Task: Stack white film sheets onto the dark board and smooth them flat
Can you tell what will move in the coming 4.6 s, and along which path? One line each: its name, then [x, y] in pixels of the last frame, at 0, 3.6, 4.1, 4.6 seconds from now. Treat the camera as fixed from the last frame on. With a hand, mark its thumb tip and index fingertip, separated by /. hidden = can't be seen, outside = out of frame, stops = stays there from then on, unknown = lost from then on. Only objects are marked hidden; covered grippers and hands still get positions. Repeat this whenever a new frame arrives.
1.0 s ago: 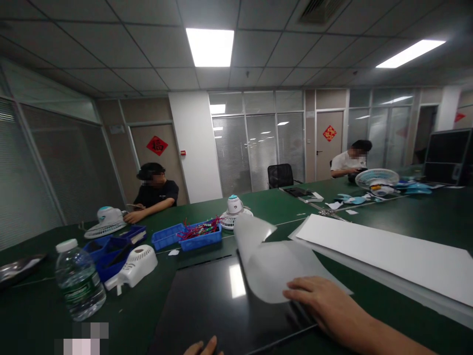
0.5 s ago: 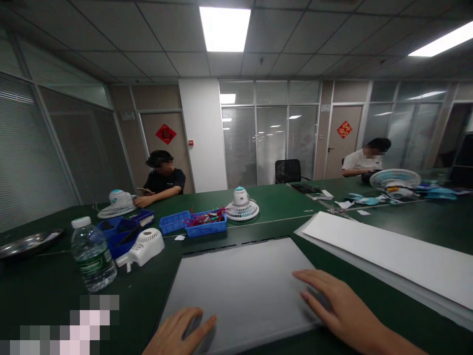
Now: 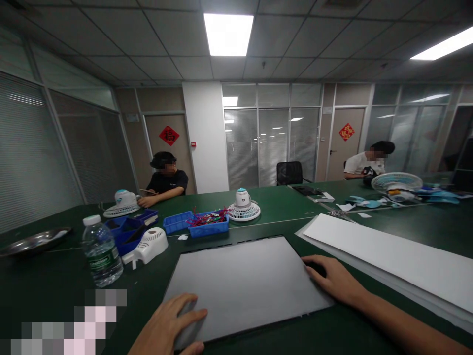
opaque white sheet: [388, 252] hidden hidden [236, 281]
translucent film sheet: hidden [323, 274] [282, 272] [250, 275]
right hand: [311, 268]/[304, 259] [298, 312]/[285, 299] [305, 304]/[289, 287] [305, 315]/[286, 288]

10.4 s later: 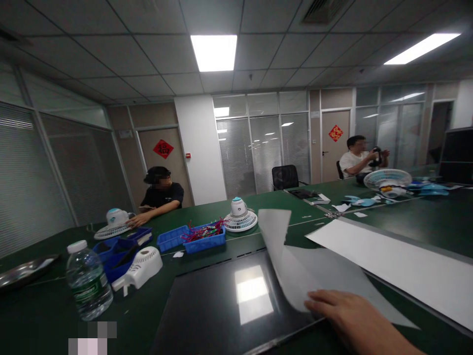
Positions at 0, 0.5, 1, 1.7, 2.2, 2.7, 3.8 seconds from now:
translucent film sheet: [310, 271] [241, 293] [238, 293] [240, 295] [239, 299] [239, 299] hidden
translucent film sheet: [394, 257] [394, 257] [394, 257] [394, 257] [384, 258] [355, 258] [236, 296]
right hand: [330, 319]/[304, 306] [301, 302]/[285, 283] [311, 276]/[307, 271] [308, 286]/[304, 277] [346, 263]/[349, 259] [335, 278]/[325, 267] [300, 315]/[291, 297]

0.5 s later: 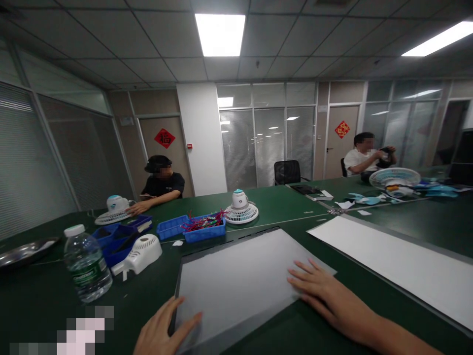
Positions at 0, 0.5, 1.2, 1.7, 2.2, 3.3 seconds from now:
translucent film sheet: [394, 253] [394, 253] [394, 253] [399, 258] [370, 257] [240, 291]
right hand: [307, 299]/[290, 278] [317, 273]/[312, 267] [315, 283]/[309, 273] [354, 261]/[357, 257] [343, 276]/[332, 264] [307, 313]/[296, 293]

